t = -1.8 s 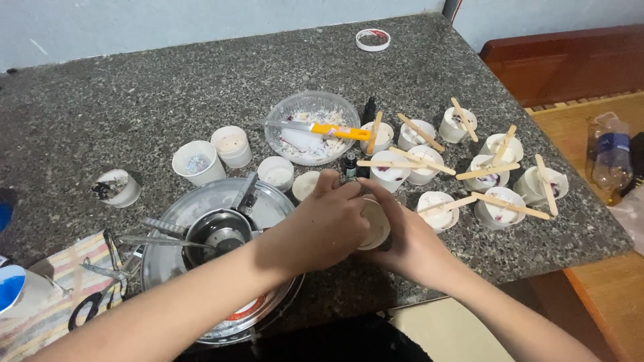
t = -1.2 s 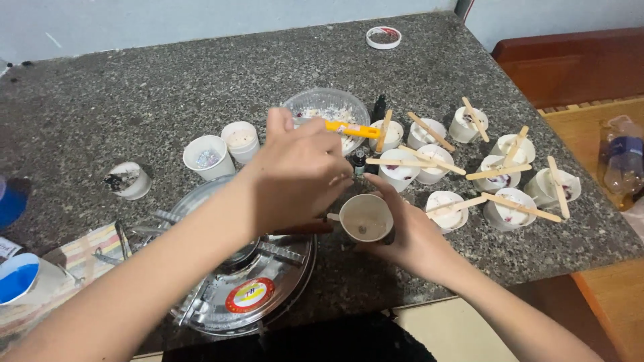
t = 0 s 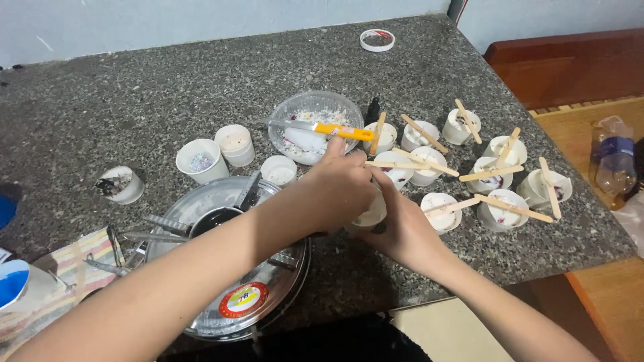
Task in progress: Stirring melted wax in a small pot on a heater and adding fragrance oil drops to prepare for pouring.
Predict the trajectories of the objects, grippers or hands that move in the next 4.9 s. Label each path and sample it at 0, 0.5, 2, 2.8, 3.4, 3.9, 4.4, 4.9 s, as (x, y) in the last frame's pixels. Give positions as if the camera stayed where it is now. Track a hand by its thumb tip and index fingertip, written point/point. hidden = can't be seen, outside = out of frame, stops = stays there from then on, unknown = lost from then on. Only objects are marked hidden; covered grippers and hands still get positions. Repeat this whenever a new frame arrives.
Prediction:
small metal pot with wooden handle: (214, 223) (214, 223) (200, 244) stops
metal spoon: (166, 238) (166, 238) (168, 240) (179, 247) (181, 249) (182, 250) stops
white paper cup with a stick through it: (371, 209) (349, 209) stops
left hand: (370, 188)/(361, 180) (190, 164)/(179, 119) (146, 213)/(178, 244) (153, 214)/(183, 257) (155, 212)/(187, 254) (146, 209)/(177, 253) (168, 217)/(185, 252) (133, 217)/(179, 265)
right hand: (351, 237)/(367, 166) (331, 233)/(318, 198) (276, 219)/(271, 223) (272, 216)/(274, 228) (279, 215)/(281, 224) (276, 215)/(277, 224) (271, 219)/(278, 223) (275, 223)/(286, 223)

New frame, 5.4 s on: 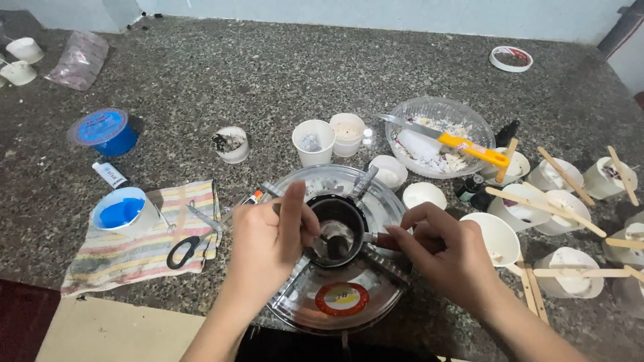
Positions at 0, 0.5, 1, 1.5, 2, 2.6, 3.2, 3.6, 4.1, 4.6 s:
left hand: (300, 187)/(322, 241) (281, 187)/(300, 243) (313, 199)/(326, 237) (305, 190)/(324, 239) (295, 188)/(315, 226) (285, 181)/(311, 227) (287, 178)/(313, 227) (285, 177)/(312, 228) (282, 177)/(306, 238) (290, 182)/(317, 239)
right hand: (392, 234)/(403, 235) (391, 234)/(403, 236) (390, 235)/(403, 237) (392, 236)/(402, 234) (391, 236)/(400, 235) (392, 234)/(398, 234) (395, 232)/(396, 230) stops

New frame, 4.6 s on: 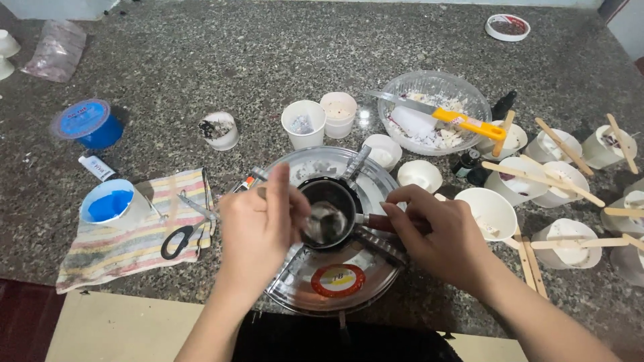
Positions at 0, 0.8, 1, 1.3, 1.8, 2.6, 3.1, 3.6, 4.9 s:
metal spoon: (308, 213) (299, 210) (294, 218) (296, 217) (292, 216) (297, 209) (265, 186) (265, 189) (273, 184)
left hand: (277, 164)/(309, 222) (272, 164)/(304, 214) (265, 161)/(300, 217) (270, 163)/(302, 215) (265, 163)/(299, 214) (272, 162)/(300, 207) (224, 154)/(274, 181) (233, 150)/(265, 187) (227, 147)/(268, 183)

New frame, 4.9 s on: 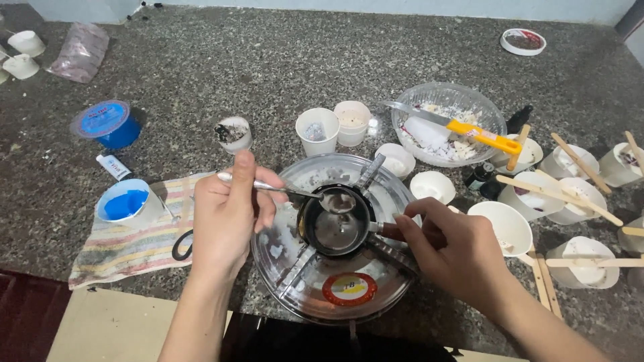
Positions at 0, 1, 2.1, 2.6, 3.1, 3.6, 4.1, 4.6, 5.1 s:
small metal pot with wooden handle: (337, 221) (337, 223) (339, 224) (391, 211) (491, 207) (529, 215) (538, 218) (541, 221) (545, 221)
metal spoon: (287, 190) (287, 197) (293, 201) (321, 174) (448, 172) (490, 177) (552, 201) (511, 192) (504, 195)
left hand: (244, 152)/(282, 189) (268, 158)/(288, 210) (257, 153)/(287, 194) (283, 119)/(315, 165) (429, 114)/(444, 171) (478, 125)/(484, 177) (538, 171)/(539, 200) (512, 149)/(514, 193) (477, 140)/(496, 189)
right hand: (401, 224)/(405, 224) (407, 223)/(408, 220) (410, 216)/(410, 241) (479, 203)/(480, 249) (617, 220)/(604, 281) outside outside outside outside

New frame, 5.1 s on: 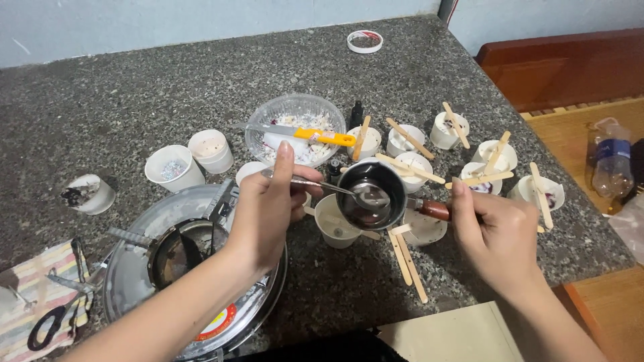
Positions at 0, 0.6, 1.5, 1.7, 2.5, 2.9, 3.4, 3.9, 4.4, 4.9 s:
small metal pot with wooden handle: (371, 197) (380, 186) (401, 176) (403, 176) (401, 174) (401, 174) (399, 172) (383, 177) (216, 219) (183, 250)
metal spoon: (326, 186) (312, 173) (289, 181) (291, 180) (297, 179) (301, 178) (326, 179) (264, 158) (44, 209) (79, 260)
left hand: (285, 145)/(321, 182) (267, 134)/(301, 164) (259, 140)/(286, 173) (263, 139)/(290, 173) (276, 138)/(300, 176) (284, 140)/(308, 179) (314, 173)/(328, 197) (208, 112)/(259, 153) outside/(60, 184) (52, 228)/(95, 248)
right hand: (458, 189)/(462, 237) (464, 180)/(466, 230) (489, 171)/(486, 226) (490, 171)/(495, 227) (489, 168)/(482, 220) (488, 167)/(477, 208) (484, 165)/(475, 212) (465, 169)/(453, 211) (293, 189)/(316, 246) (240, 215)/(267, 250)

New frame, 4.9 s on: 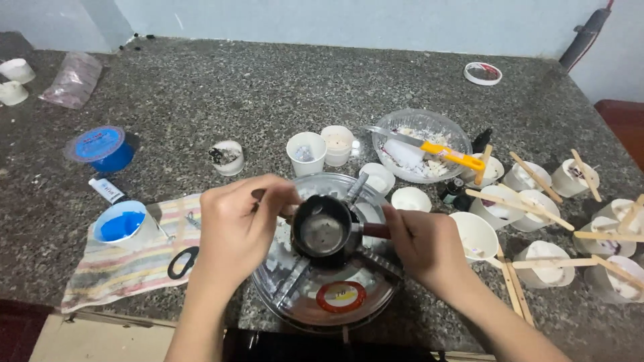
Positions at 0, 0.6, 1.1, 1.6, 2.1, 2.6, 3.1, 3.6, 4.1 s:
metal spoon: (292, 211) (280, 201) (287, 200) (284, 200) (278, 201) (279, 201) (280, 201) (281, 201) (284, 205)
left hand: (285, 179)/(300, 204) (261, 168)/(272, 185) (247, 166)/(277, 193) (236, 161)/(272, 192) (232, 159)/(266, 192) (234, 160)/(269, 193) (234, 160)/(268, 193) (241, 163)/(271, 192) (239, 163)/(272, 193)
right hand: (386, 209)/(397, 248) (391, 212)/(404, 250) (392, 212)/(409, 250) (385, 209)/(394, 243) (373, 211)/(382, 242) (382, 213)/(383, 245) (375, 224)/(374, 237) (367, 243)/(375, 240) (395, 248)/(401, 226)

